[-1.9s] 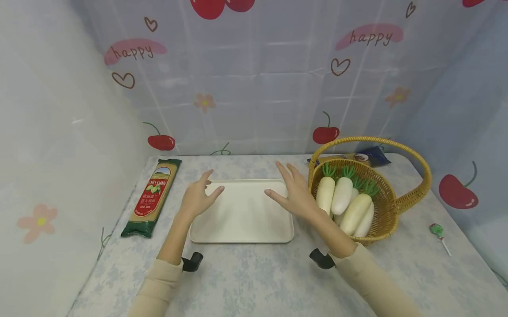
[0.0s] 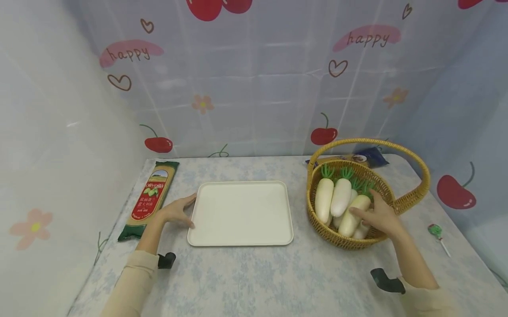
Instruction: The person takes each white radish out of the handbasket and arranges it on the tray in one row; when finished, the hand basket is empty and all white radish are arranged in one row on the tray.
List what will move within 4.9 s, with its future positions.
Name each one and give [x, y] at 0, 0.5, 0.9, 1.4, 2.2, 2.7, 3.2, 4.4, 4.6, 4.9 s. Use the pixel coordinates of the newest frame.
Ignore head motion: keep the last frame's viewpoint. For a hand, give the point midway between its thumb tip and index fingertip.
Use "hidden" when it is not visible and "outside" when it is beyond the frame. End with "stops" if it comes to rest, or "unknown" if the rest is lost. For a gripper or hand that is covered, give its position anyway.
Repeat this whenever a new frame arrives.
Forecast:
pale yellowish-white radish with green top: [354, 215] [353, 215] [352, 215] [355, 212] [355, 210] [344, 222] [331, 229] [292, 220] [283, 217] [268, 208]
right hand: [363, 198] [361, 198] [360, 198] [367, 196] [369, 197] [356, 206] [342, 211] [299, 201] [289, 197] [274, 190]

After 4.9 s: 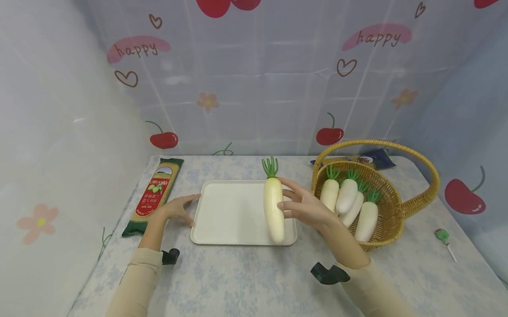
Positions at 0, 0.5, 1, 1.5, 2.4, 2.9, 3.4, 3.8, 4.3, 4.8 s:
pale yellowish-white radish with green top: [274, 209] [251, 196] [231, 194] [221, 200] [217, 213] [218, 215] stops
right hand: [279, 190] [256, 179] [237, 179] [228, 187] [221, 199] [223, 202] [223, 203] [219, 204] [228, 203] [246, 197]

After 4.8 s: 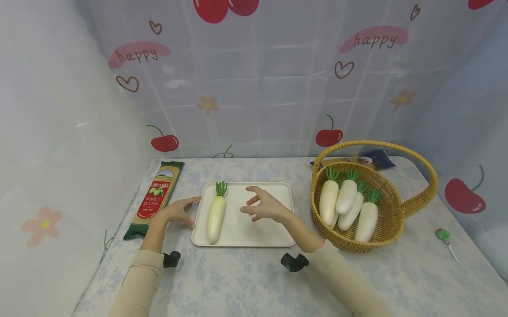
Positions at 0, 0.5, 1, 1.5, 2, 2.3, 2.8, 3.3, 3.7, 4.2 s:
right hand: [245, 198] [282, 192] [330, 184] [355, 184] [359, 188] [355, 186] [351, 185] [350, 187] [353, 185] [359, 183]

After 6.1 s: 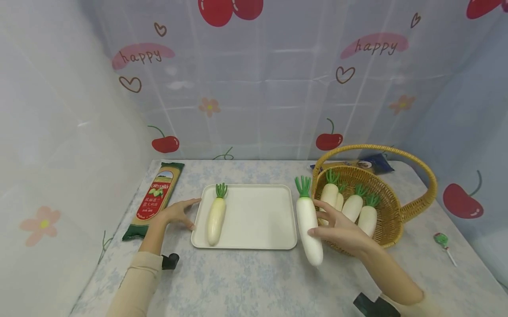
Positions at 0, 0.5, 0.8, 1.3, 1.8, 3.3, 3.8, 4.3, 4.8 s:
bright white radish with green top: [309, 229] [286, 220] [271, 214] [252, 211] [240, 212] [232, 216] stops
right hand: [311, 215] [288, 206] [272, 202] [255, 200] [243, 201] [236, 205] stops

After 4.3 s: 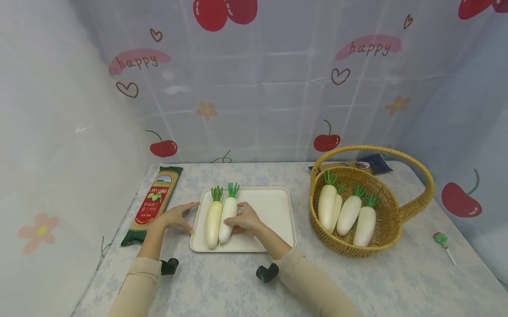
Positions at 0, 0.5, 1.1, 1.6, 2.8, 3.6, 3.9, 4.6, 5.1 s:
right hand: [234, 213] [234, 212] [242, 209] [257, 207] [325, 183] [338, 179] [336, 180] [330, 186] [332, 189]

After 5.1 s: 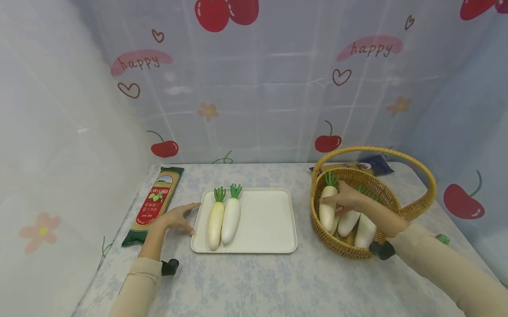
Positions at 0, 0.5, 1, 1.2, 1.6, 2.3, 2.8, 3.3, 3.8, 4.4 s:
cream-white radish with green top: [327, 208] [330, 209] [335, 206] [339, 205] [343, 206] [339, 220] [335, 230] [320, 240] [296, 238] [274, 230]
right hand: [333, 190] [335, 192] [340, 193] [343, 191] [347, 191] [344, 202] [339, 212] [323, 220] [299, 218] [276, 215]

